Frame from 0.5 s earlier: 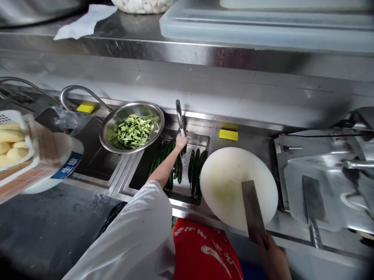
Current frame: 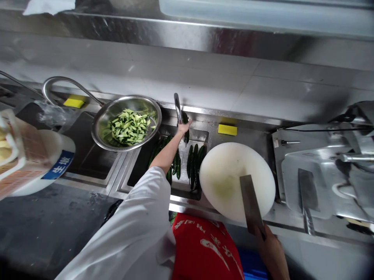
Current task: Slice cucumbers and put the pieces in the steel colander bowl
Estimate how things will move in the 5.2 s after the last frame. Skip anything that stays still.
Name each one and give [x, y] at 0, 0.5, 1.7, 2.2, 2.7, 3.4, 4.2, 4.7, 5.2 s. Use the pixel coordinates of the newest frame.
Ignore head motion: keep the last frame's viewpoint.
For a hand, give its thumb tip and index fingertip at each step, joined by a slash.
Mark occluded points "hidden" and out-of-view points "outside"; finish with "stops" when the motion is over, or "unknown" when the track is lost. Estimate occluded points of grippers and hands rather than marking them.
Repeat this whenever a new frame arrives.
steel cleaver: [251, 204] [265, 199] [268, 213] [279, 202] [269, 200] [191, 214] [262, 195] [257, 203] [254, 200]
long dark green cucumber: [186, 127] [217, 166] [226, 181] [225, 181] [235, 184] [237, 195] [235, 184] [232, 182] [235, 180]
left hand: [192, 121]/[189, 120] [241, 182]/[238, 173] [253, 203]/[252, 199] [260, 201]/[256, 197] [265, 199]/[266, 195] [130, 250]/[122, 244] [243, 192]/[241, 188] [245, 195]/[245, 193] [246, 193]/[245, 191]
right hand: [257, 229]/[257, 230] [271, 222]/[270, 223] [289, 251]/[287, 250] [290, 228]/[288, 230] [285, 229]/[285, 223] [211, 223]/[204, 212] [274, 222]/[271, 220] [275, 237]/[271, 234] [270, 232]/[266, 227]

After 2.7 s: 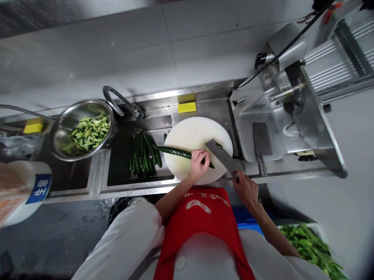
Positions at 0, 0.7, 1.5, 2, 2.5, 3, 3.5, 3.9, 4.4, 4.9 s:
steel cleaver: [223, 158] [149, 190] [217, 156] [212, 164] [212, 162] [208, 163] [205, 163] [204, 163] [201, 164] [200, 164]
long dark green cucumber: [184, 154] [183, 162] [184, 154] [185, 153] [185, 151] [180, 150] [177, 149] [175, 148] [172, 148] [171, 148]
left hand: [210, 158]/[213, 155] [106, 231]/[102, 230] [199, 159]/[199, 156] [204, 161]/[204, 159] [203, 159]/[204, 158] [201, 159]/[203, 158] [196, 157]/[198, 156] [194, 157]/[196, 155] [191, 155]/[193, 154] [191, 155]/[192, 155]
right hand: [235, 177]/[237, 173] [167, 191]/[161, 185] [226, 175]/[227, 174] [226, 186]/[225, 184] [224, 183]/[222, 181] [220, 184]/[219, 184] [217, 185]/[217, 185] [216, 183]/[214, 182] [213, 187]/[212, 186] [210, 185]/[211, 187]

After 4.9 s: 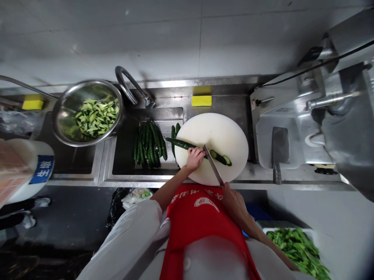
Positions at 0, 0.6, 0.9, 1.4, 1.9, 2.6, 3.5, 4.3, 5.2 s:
steel cleaver: [213, 166] [214, 166] [213, 166] [214, 166] [210, 165] [208, 158] [215, 163] [212, 162] [204, 158]
left hand: [204, 155]/[205, 154] [201, 154]/[202, 152] [200, 153]/[202, 151] [200, 153]/[202, 151] [198, 153]/[200, 150] [191, 149]/[192, 145] [199, 153]/[205, 150] [199, 151]/[201, 149] [193, 149]/[195, 147]
right hand: [224, 189]/[223, 190] [226, 191]/[225, 188] [225, 191]/[224, 187] [223, 190]/[223, 186] [220, 189]/[221, 187] [218, 177]/[219, 178] [229, 188]/[228, 185] [225, 184]/[225, 184] [218, 179]/[218, 178]

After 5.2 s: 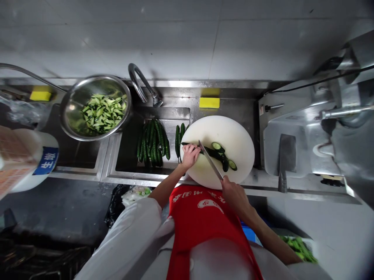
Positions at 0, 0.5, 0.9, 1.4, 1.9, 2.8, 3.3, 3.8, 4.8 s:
steel cleaver: [211, 162] [208, 159] [210, 161] [203, 160] [200, 161] [200, 160] [211, 173] [217, 181] [210, 179]
long dark green cucumber: [192, 147] [190, 147] [191, 149] [187, 148] [186, 147] [144, 180] hidden hidden hidden
diagonal-cut cucumber chunk: hidden hidden hidden hidden [199, 151] [199, 151] [199, 151] [197, 147] [198, 167]
left hand: [199, 151]/[201, 150] [195, 150]/[196, 148] [196, 153]/[198, 151] [193, 152]/[196, 151] [190, 150]/[193, 149] [145, 183]/[144, 183] [162, 160]/[164, 157] [196, 149]/[197, 142] [199, 169]/[201, 167]
right hand: [224, 183]/[224, 183] [217, 176]/[218, 177] [222, 184]/[222, 182] [213, 184]/[214, 181] [212, 184]/[213, 184] [210, 177]/[213, 178] [225, 190]/[229, 192] [230, 201]/[231, 202] [224, 199]/[222, 197]

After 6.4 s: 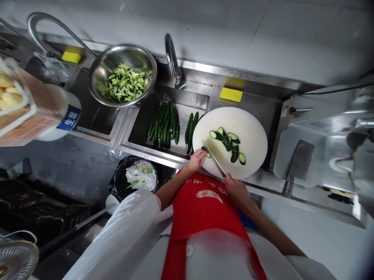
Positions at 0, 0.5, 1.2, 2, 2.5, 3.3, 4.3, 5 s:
diagonal-cut cucumber chunk: [215, 135] [215, 135] [215, 135] [215, 135] [206, 151] [209, 150] [208, 154] [208, 154]
left hand: [205, 155]/[209, 154] [205, 156]/[209, 154] [203, 157]/[207, 155] [203, 156]/[207, 154] [200, 147]/[202, 146] [211, 149]/[205, 145] [210, 156]/[212, 156] [209, 156]/[211, 156]
right hand: [225, 178]/[225, 180] [224, 177]/[225, 178] [224, 177]/[225, 178] [226, 179]/[228, 180] [229, 177]/[231, 179] [228, 177]/[230, 179] [227, 187]/[226, 185] [224, 185]/[224, 185]

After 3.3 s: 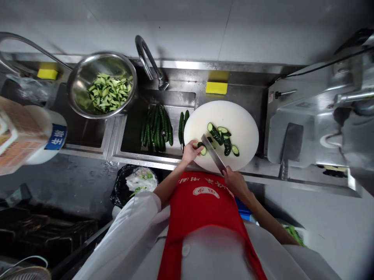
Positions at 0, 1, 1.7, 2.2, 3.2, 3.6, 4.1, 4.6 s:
steel cleaver: [214, 154] [210, 158] [210, 160] [207, 158] [206, 159] [207, 156] [209, 160] [212, 156]
diagonal-cut cucumber chunk: hidden [212, 129] [212, 129] [212, 129] [212, 129] [212, 129] [208, 128] [200, 148]
left hand: [203, 146]/[197, 143] [203, 153]/[206, 153] [202, 154]/[204, 154] [200, 155]/[203, 153] [199, 155]/[202, 154] [198, 154]/[200, 153] [208, 132]/[211, 128] [201, 148]/[198, 144]
right hand: [224, 171]/[226, 173] [224, 181]/[223, 180] [221, 180]/[220, 180] [220, 181]/[219, 180] [216, 180]/[217, 179] [218, 175]/[220, 176] [220, 177]/[222, 178] [221, 175]/[222, 177]

